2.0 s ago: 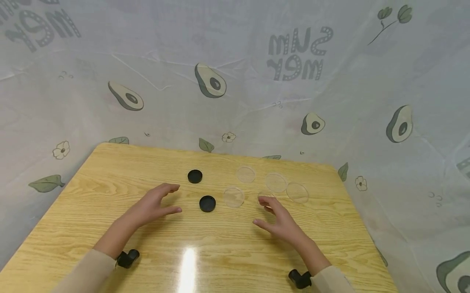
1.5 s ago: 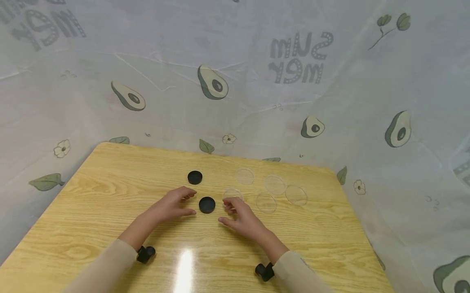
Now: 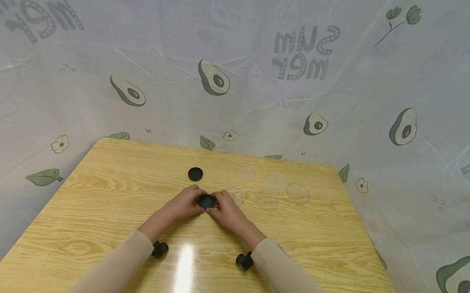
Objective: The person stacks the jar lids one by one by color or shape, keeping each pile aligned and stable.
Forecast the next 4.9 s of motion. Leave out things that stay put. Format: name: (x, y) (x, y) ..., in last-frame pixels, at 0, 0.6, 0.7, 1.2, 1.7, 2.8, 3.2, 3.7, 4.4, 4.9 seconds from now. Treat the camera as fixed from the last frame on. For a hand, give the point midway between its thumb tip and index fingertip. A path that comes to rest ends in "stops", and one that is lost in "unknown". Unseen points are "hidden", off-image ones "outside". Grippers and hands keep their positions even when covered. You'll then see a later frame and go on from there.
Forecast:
black jar lid: (206, 202) (195, 204) (192, 205) (183, 207) (179, 208) stops
left hand: (210, 202) (199, 205) (196, 206) (186, 208) (183, 208) (187, 182) (193, 173) (201, 173) (199, 174) (194, 175)
right hand: (213, 202) (201, 205) (198, 205) (188, 208) stops

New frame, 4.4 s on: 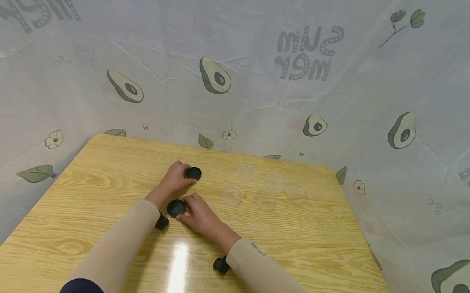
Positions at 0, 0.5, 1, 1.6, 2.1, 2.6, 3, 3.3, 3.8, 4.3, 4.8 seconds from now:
black jar lid: (193, 173) (188, 173) (176, 182) (173, 199) (175, 205) stops
left hand: (197, 173) (192, 174) (179, 184) (177, 200) (179, 206) (180, 207) stops

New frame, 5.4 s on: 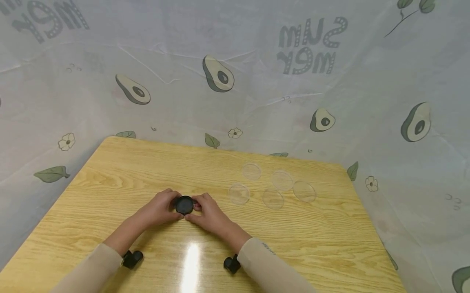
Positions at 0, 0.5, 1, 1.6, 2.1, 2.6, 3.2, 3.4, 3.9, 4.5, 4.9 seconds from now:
clear plastic lid: (239, 194) (239, 194) (239, 194) (239, 194) (240, 193) (240, 194) (238, 202) (237, 206) (236, 214) stops
right hand: (192, 208) (211, 194) (241, 184) (243, 191) (243, 192) (243, 192) (241, 201) (240, 205) (239, 213) stops

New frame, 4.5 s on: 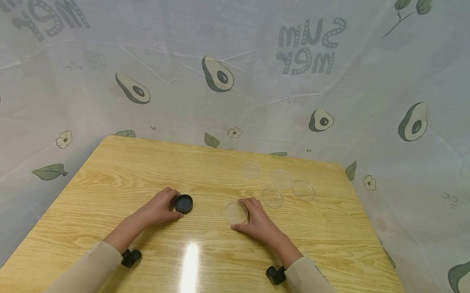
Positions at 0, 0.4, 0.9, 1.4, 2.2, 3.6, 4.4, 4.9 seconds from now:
clear plastic lid: (272, 198) (272, 198) (272, 198) (272, 198) hidden (272, 197) (272, 198) (258, 207)
right hand: (238, 213) (239, 213) (239, 213) (240, 214) (260, 198) (277, 196) (276, 198) (262, 206)

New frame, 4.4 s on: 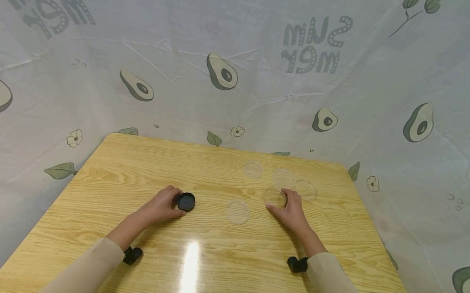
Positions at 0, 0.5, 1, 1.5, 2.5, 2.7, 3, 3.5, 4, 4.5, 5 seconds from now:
clear plastic lid: (275, 198) (260, 206) (252, 209) (241, 211) (236, 211) stops
right hand: (279, 197) (265, 205) (257, 207) (245, 210) (239, 212) (240, 211) (239, 212) (239, 212) (240, 211) (254, 191) (262, 175)

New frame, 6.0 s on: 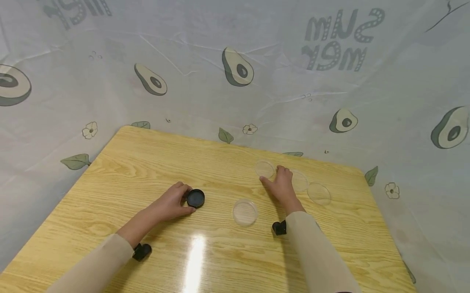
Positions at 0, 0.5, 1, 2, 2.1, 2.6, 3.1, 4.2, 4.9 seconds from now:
clear plastic lid: (265, 169) (265, 170) (265, 169) (261, 178) (260, 181) (253, 195) (249, 206) (245, 211) (246, 211)
right hand: (274, 172) (272, 171) (271, 170) (270, 180) (269, 182) (261, 195) (258, 208) (254, 212) (254, 212)

